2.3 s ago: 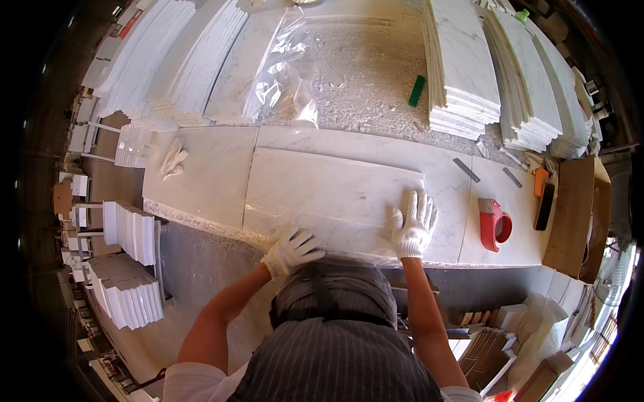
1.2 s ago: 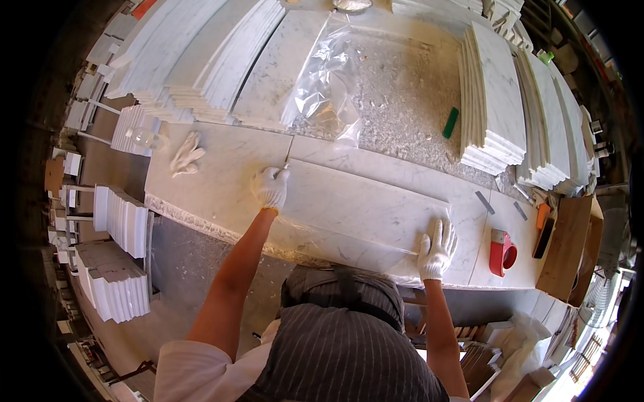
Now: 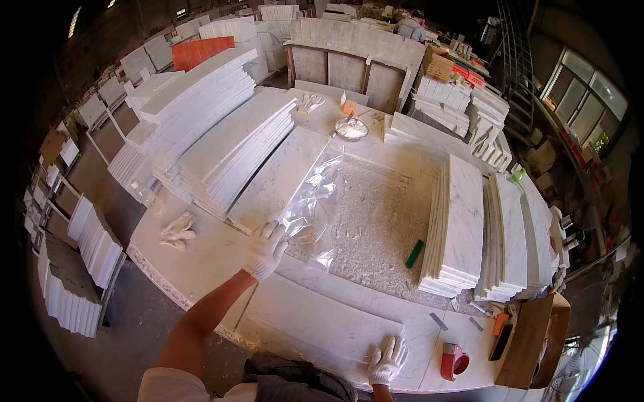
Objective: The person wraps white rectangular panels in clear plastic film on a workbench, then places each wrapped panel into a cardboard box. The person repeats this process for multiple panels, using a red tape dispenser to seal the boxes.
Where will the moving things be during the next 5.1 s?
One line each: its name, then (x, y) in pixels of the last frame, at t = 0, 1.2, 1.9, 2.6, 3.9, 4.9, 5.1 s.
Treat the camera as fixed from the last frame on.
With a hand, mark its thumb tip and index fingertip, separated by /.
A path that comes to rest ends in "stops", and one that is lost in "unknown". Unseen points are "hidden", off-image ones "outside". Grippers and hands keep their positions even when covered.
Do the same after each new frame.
white marble panel: (281, 176) (289, 181) (285, 176) (324, 235) (321, 322) (329, 320) (330, 320)
left hand: (289, 245)/(287, 229) (286, 189)/(269, 176) (298, 181)/(293, 173) (284, 229)/(279, 229) (318, 350)/(341, 335) (281, 297)/(269, 275) (276, 291)/(261, 273)

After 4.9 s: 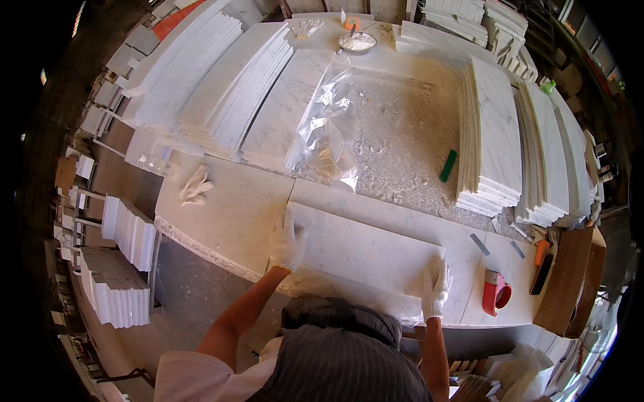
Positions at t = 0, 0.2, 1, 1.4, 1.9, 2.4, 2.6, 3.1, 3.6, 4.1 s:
white marble panel: (229, 72) (229, 72) (229, 72) (229, 72) (235, 73) (231, 77) (227, 74) (377, 215) (368, 255) (363, 254)
left hand: (307, 230)/(291, 209) (301, 226)/(283, 208) (240, 110)/(227, 97) (220, 83)/(207, 83) (257, 74)/(234, 64) (247, 81)/(241, 68) (228, 74)/(220, 72) (318, 227)/(308, 216) (346, 273)/(362, 266) (349, 277)/(360, 271)
right hand: (427, 276)/(443, 262) (428, 277)/(442, 262) (425, 277)/(438, 264) (423, 278)/(435, 266) (426, 282)/(440, 269) (421, 280)/(435, 269) (421, 275)/(435, 263) (451, 277)/(452, 264) (445, 279)/(439, 261) (442, 268)/(452, 254)

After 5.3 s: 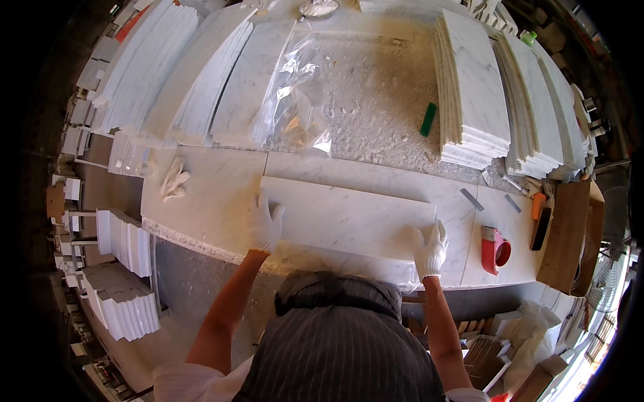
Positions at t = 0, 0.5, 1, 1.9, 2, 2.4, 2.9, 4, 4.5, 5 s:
clear plastic film sheet: (340, 261) (340, 261) (338, 261) (329, 261) (330, 264) (347, 190) (349, 199) (351, 195) (351, 201) (350, 210)
left hand: (285, 208)/(265, 190) (379, 264)/(382, 246) (274, 254)/(265, 244) (266, 260)/(273, 253) (277, 271)/(282, 257) (262, 174)/(268, 163) (307, 214)/(305, 193) (268, 146)/(260, 138) (210, 78)/(192, 62) (194, 66)/(184, 61)
right hand: (416, 232)/(436, 222) (428, 256)/(448, 243) (411, 274)/(416, 273) (427, 266)/(398, 265) (435, 253)/(403, 249) (422, 178)/(429, 165) (398, 229)/(407, 210) (432, 195)/(432, 204) stops

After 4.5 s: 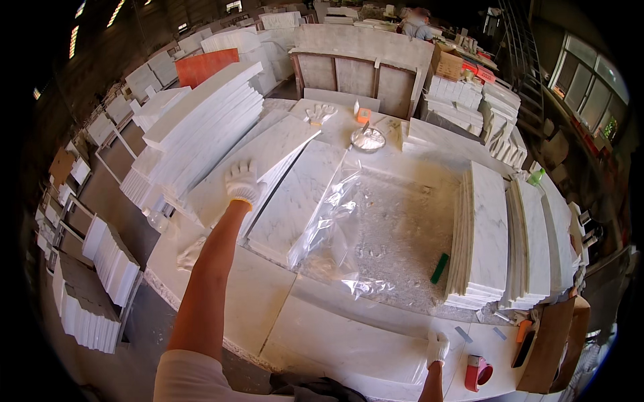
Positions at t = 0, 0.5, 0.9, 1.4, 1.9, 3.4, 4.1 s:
white marble panel: (252, 164) (246, 160) (308, 230) (358, 352) (354, 347) (345, 350) (345, 350)
clear plastic film sheet: (354, 324) (354, 329) (360, 329) (371, 313) (371, 315) (355, 307) (357, 309)
left hand: (262, 182)/(251, 157) (252, 163)/(243, 152) (268, 230)/(256, 231) (349, 339)/(342, 334) (358, 329)/(353, 320) (265, 218)/(252, 198) (235, 172)/(221, 163)

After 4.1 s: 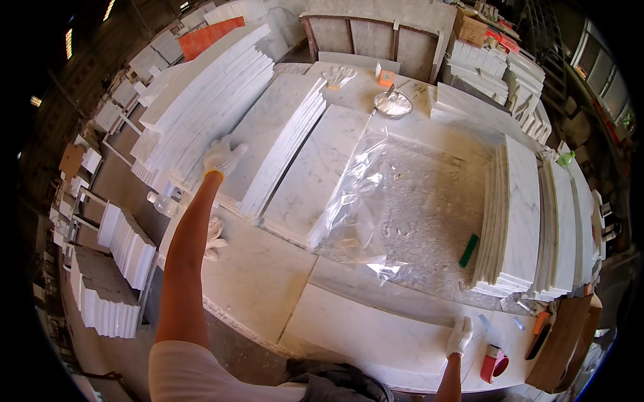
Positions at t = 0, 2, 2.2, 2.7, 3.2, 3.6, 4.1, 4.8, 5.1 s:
white marble panel: (264, 136) (406, 347) (392, 342) (378, 334) (377, 334) (374, 329) stops
clear plastic film sheet: (380, 292) (392, 293) (392, 296) (391, 295) (391, 293) (391, 293) (392, 292) (383, 317) (379, 323)
left hand: (246, 146)/(229, 136) (364, 348)/(375, 342) (360, 357)/(373, 351) (392, 372)/(410, 355) (303, 308)/(297, 296) (296, 299)/(295, 299) (296, 299)/(293, 293) (314, 290)/(298, 269) (319, 280)/(315, 268)
right hand: (460, 318)/(456, 322) (459, 310)/(452, 311) (460, 311)/(453, 312) (461, 311)/(454, 314) (450, 353)/(459, 345) (437, 349)/(452, 340) (451, 320)/(459, 315) (466, 346)/(463, 341) (459, 357)/(455, 356)

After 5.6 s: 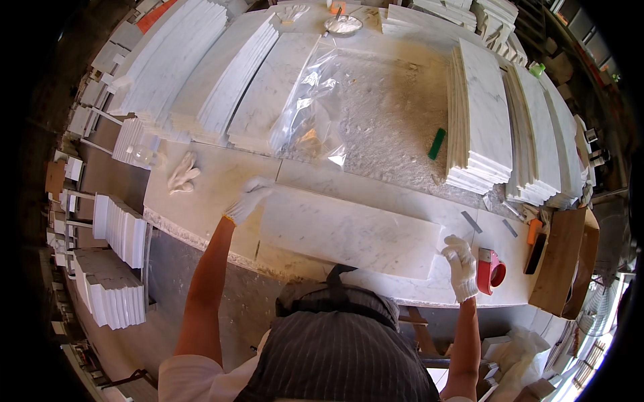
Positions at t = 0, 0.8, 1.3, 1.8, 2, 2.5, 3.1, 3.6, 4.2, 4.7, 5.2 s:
white marble panel: (215, 62) (215, 62) (215, 62) (215, 62) (215, 62) (215, 62) (215, 62) (220, 69) (224, 70) (239, 90) (356, 226)
left hand: (268, 192)/(270, 190) (342, 211)/(348, 193) (402, 284)/(420, 275) (398, 281)/(406, 265) (338, 224)/(330, 202) (255, 171)/(243, 153) (206, 80)/(192, 81) (230, 72)/(205, 71) (220, 81)/(216, 69) (216, 89)/(207, 96) (326, 207)/(325, 206)
right hand: (447, 254)/(443, 254) (427, 274)/(426, 268) (447, 266)/(455, 251) (415, 246)/(428, 230) (419, 248)/(433, 232) (420, 249)/(435, 234) (419, 246)/(428, 232) (419, 245)/(432, 231) (420, 252)/(433, 237) (420, 249)/(434, 234) (428, 256)/(430, 246)

